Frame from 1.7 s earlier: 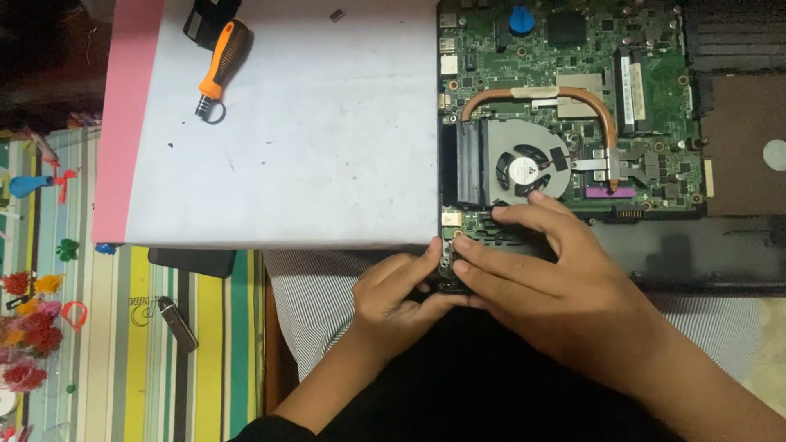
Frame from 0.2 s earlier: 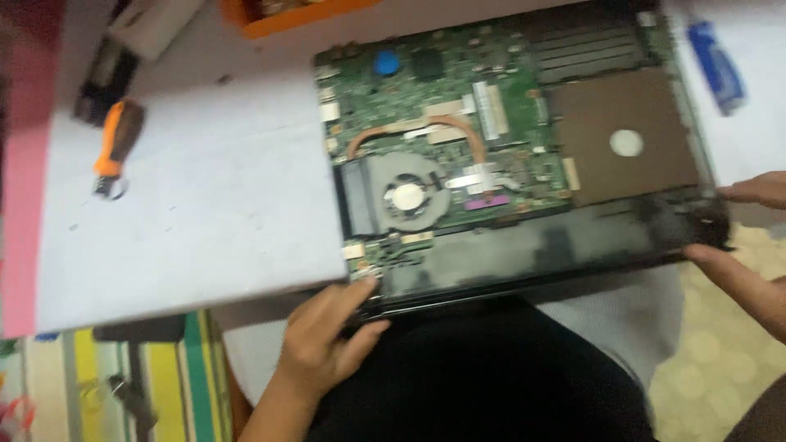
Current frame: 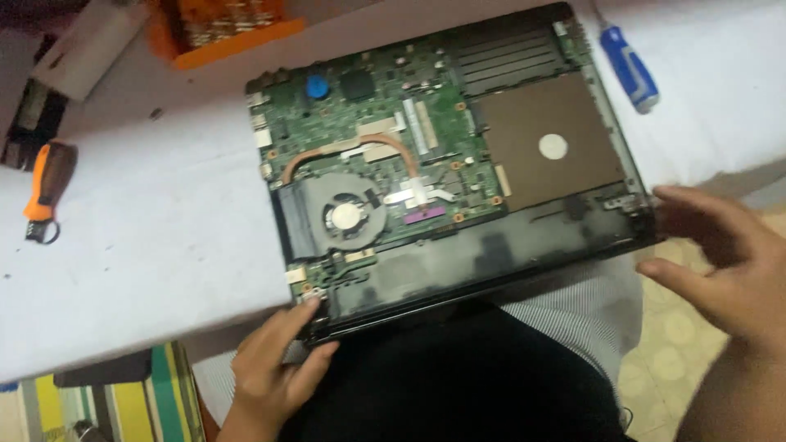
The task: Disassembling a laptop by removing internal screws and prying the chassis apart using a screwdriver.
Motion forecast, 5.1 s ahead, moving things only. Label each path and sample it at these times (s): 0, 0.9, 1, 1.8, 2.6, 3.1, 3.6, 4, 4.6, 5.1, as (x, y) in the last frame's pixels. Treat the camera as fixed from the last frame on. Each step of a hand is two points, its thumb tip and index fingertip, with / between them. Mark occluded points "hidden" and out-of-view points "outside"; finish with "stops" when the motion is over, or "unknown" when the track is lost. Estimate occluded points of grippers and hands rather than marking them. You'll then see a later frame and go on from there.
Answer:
blue and grey screwdriver: (615, 44) (615, 44) (615, 44) (615, 44) outside outside outside outside (773, 147) (752, 172)
laptop with exposed motherboard: (448, 172) (462, 160) stops
tiny screw: hidden hidden hidden hidden hidden hidden hidden outside (616, 126) (588, 155)
left hand: (333, 341)/(309, 305) (632, 303)/(637, 279) (591, 287)/(665, 258) (643, 257)/(660, 248) (656, 251)/(672, 222) (646, 248)/(655, 243) (650, 240)/(657, 240) (654, 246)/(671, 217) (610, 266)/(639, 245) (664, 133)/(656, 82)
right hand: (639, 270)/(665, 190) (629, 266)/(646, 191) (627, 269)/(646, 194) (614, 273)/(622, 201) outside outside outside outside outside outside

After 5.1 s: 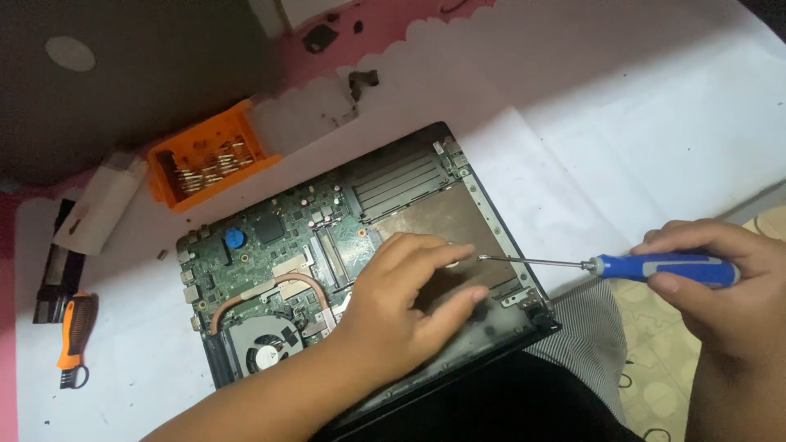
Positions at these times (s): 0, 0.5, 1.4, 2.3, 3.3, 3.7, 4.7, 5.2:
blue and grey screwdriver: (617, 266) (603, 284) (612, 284) (616, 280) (725, 265) (707, 299) (690, 298) (680, 264)
tiny screw: (483, 257) (473, 279) (478, 280) (483, 286) (552, 268) (564, 302) (575, 304) (553, 288)
left hand: (483, 293)/(472, 247) (464, 283)/(474, 271) (471, 287)/(477, 275) (482, 293)/(485, 284) (572, 360)/(575, 332) (551, 328)/(565, 297) (555, 326)/(555, 292) (548, 308)/(553, 296)
right hand: (649, 273)/(651, 243) (630, 295)/(635, 259) (638, 296)/(647, 258) (676, 292)/(674, 257) outside outside/(773, 267) (776, 299)/(743, 277) (776, 228)/(739, 223)

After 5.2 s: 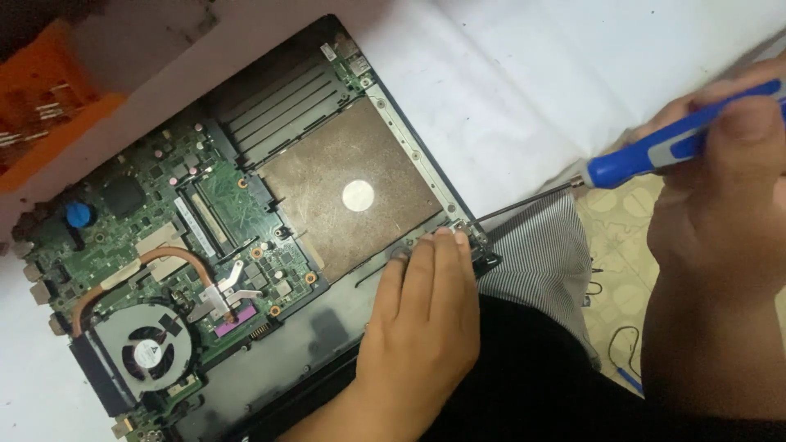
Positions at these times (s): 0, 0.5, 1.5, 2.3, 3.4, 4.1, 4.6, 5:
blue and grey screwdriver: (612, 169) (600, 166) (583, 174) (629, 158) (635, 167) (627, 164) (636, 166) (615, 178)
tiny screw: (473, 221) (465, 220) (468, 218) (478, 225) (476, 244) (473, 245) (473, 247) (465, 263)
left hand: (457, 250)/(460, 234) (461, 247)/(454, 229) (466, 254)/(460, 233) (452, 261)/(458, 235) (466, 304)/(456, 284) (468, 280)/(450, 260) (464, 282)/(454, 267) (457, 280)/(445, 246)
right hand: (747, 96)/(699, 98) (724, 99)/(673, 116) (684, 108)/(649, 135) (769, 69)/(722, 77) outside/(728, 95) (769, 84)/(697, 107) (779, 87)/(702, 113) (758, 96)/(679, 117)

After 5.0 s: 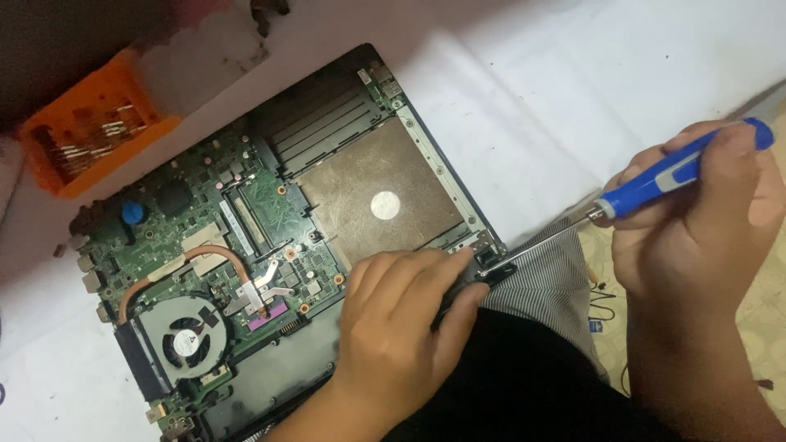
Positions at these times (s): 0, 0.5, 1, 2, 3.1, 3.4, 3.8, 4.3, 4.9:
blue and grey screwdriver: (621, 201) (614, 205) (616, 216) (603, 259) (667, 202) (639, 227) (569, 265) (558, 273) (618, 264)
tiny screw: (483, 274) (477, 275) (474, 276) (476, 278) (508, 268) (518, 307) (529, 350) (532, 355) (536, 249)
left hand: (478, 285)/(468, 255) (468, 281)/(471, 274) (466, 280)/(470, 274) (464, 281)/(468, 275) (479, 323)/(485, 294) (498, 307)/(513, 274) (497, 295)/(516, 260) (469, 355)/(468, 323) (398, 355)/(403, 327)
right hand: (744, 135)/(678, 150) (726, 136)/(674, 156) (730, 152)/(696, 162) (763, 262)/(747, 190) outside/(777, 121) (718, 185)/(667, 180) (609, 219)/(569, 220) (592, 225)/(556, 238) (660, 233)/(622, 249)

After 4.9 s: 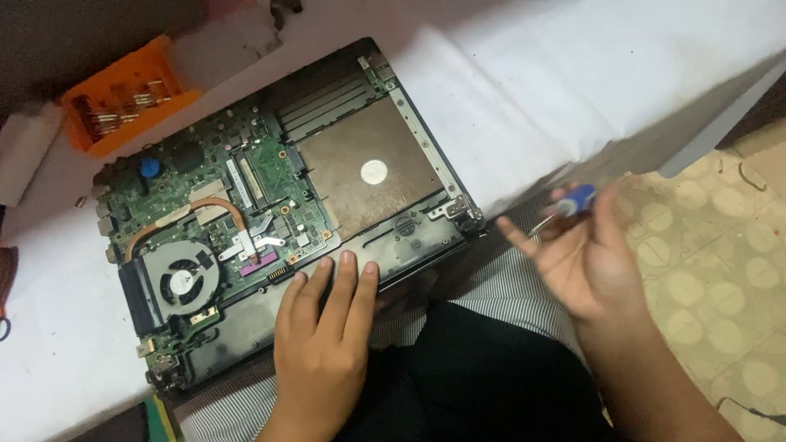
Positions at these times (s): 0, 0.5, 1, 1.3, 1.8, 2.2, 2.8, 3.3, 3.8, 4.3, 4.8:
blue and grey screwdriver: (565, 207) (567, 173) (552, 157) (516, 111) (478, 114) (473, 108) stops
tiny screw: (499, 214) (502, 126) (462, 99) (441, 49) (411, 59) stops
left hand: (366, 295)/(372, 269) (378, 291)/(377, 263) (441, 258)/(423, 225) (445, 258)/(429, 215) (444, 259)/(426, 215) (441, 255)/(424, 212) (442, 252)/(426, 207) (443, 258)/(454, 210) (468, 224)/(459, 203) (461, 247)/(436, 231) (439, 244)/(452, 217)
right hand: (607, 186)/(572, 199) (598, 169)/(581, 172) (586, 166)/(600, 166) (527, 120)/(560, 126) (477, 134)/(501, 122) (511, 175)/(535, 166) (468, 238)/(468, 256) (469, 246)/(473, 262) (477, 252)/(485, 267) (473, 249)/(459, 256) (477, 254)/(465, 257)

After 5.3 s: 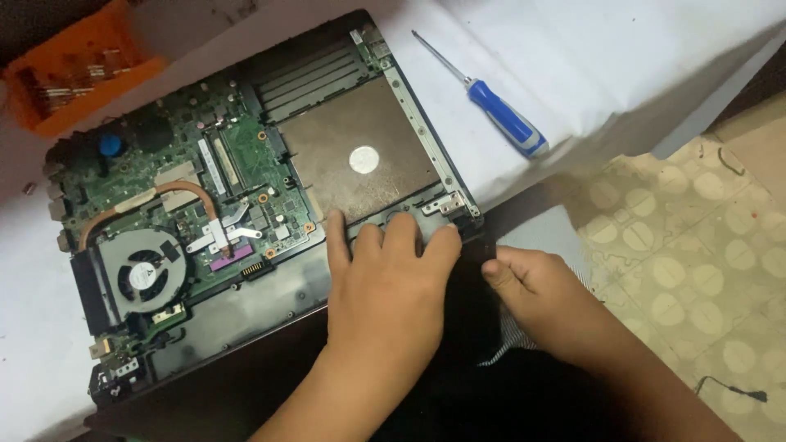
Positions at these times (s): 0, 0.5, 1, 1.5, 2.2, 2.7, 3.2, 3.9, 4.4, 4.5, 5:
blue and grey screwdriver: (481, 95) (481, 95) (481, 95) (481, 95) (486, 107) (606, 43) (606, 121) hidden hidden hidden (491, 147)
tiny screw: (413, 32) (413, 32) (413, 32) (413, 32) (405, 56) (437, 36) (467, 198) hidden hidden hidden (464, 195)
left hand: (416, 267)/(438, 244) (412, 246)/(423, 259) (432, 240)/(459, 201) (456, 239)/(442, 224) (463, 249)/(436, 257) (441, 244)/(473, 205) (440, 245)/(466, 208) (445, 244)/(467, 206) stops
right hand: (481, 258)/(506, 295) (483, 262)/(512, 290) (484, 260)/(481, 288) (511, 194)/(524, 105) (531, 168)/(534, 113) (720, 61)/(692, 33) (736, 58)/(672, 43) unknown

